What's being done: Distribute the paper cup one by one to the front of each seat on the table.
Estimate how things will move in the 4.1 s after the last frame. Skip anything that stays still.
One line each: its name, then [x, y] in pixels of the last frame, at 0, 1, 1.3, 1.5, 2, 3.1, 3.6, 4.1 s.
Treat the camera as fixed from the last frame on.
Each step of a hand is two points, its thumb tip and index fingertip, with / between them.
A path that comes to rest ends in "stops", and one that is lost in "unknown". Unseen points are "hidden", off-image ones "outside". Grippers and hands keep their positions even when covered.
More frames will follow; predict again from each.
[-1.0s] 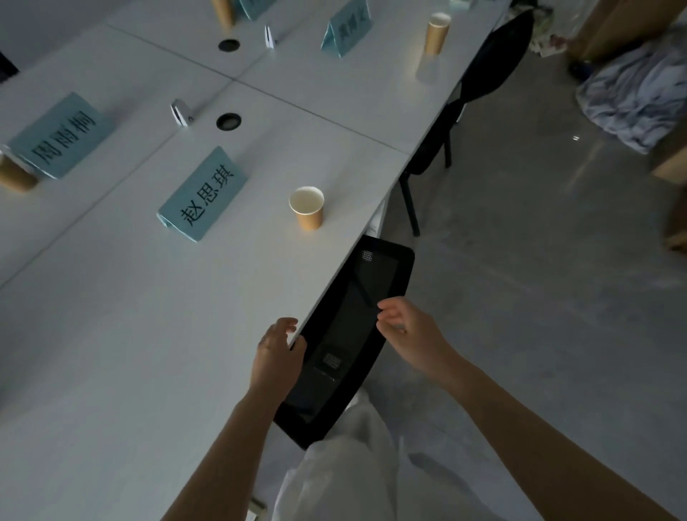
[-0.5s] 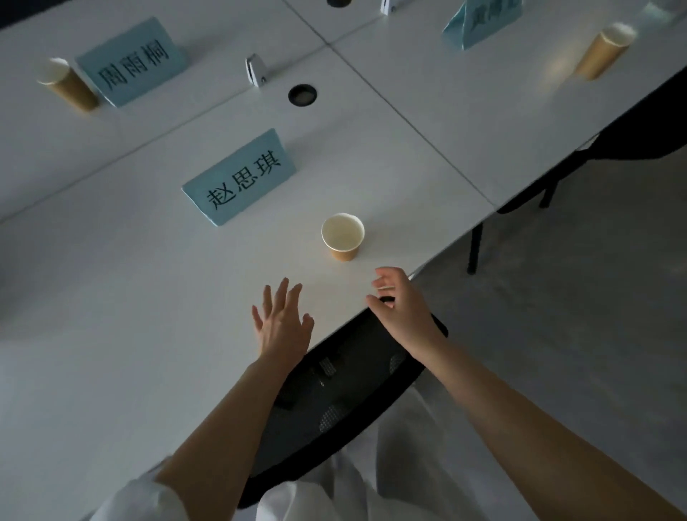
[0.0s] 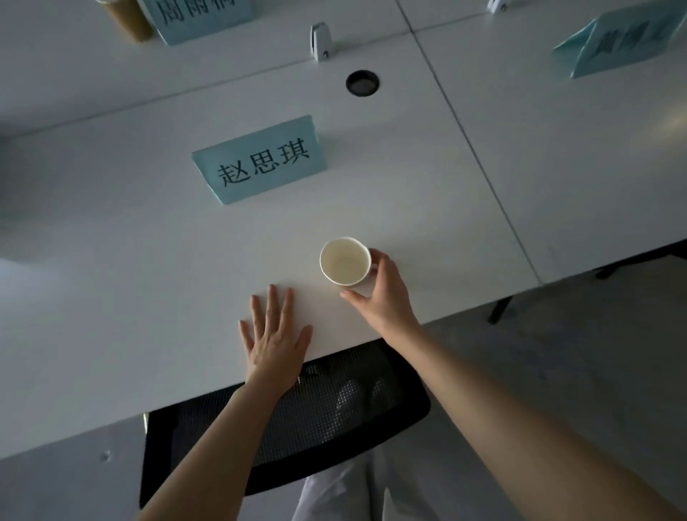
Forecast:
brown paper cup: [347, 263] [355, 143] [340, 136] [338, 141] [338, 141] [338, 141] hidden hidden
left hand: [308, 326]/[284, 288] [321, 259]/[298, 228] [321, 260]/[299, 230] [321, 260]/[299, 229] [348, 263]/[336, 245] outside outside outside/[678, 155]
right hand: [342, 292]/[368, 253] [340, 166]/[363, 144] [330, 159]/[349, 135] [343, 168]/[360, 143] [459, 300]/[472, 276] outside outside outside

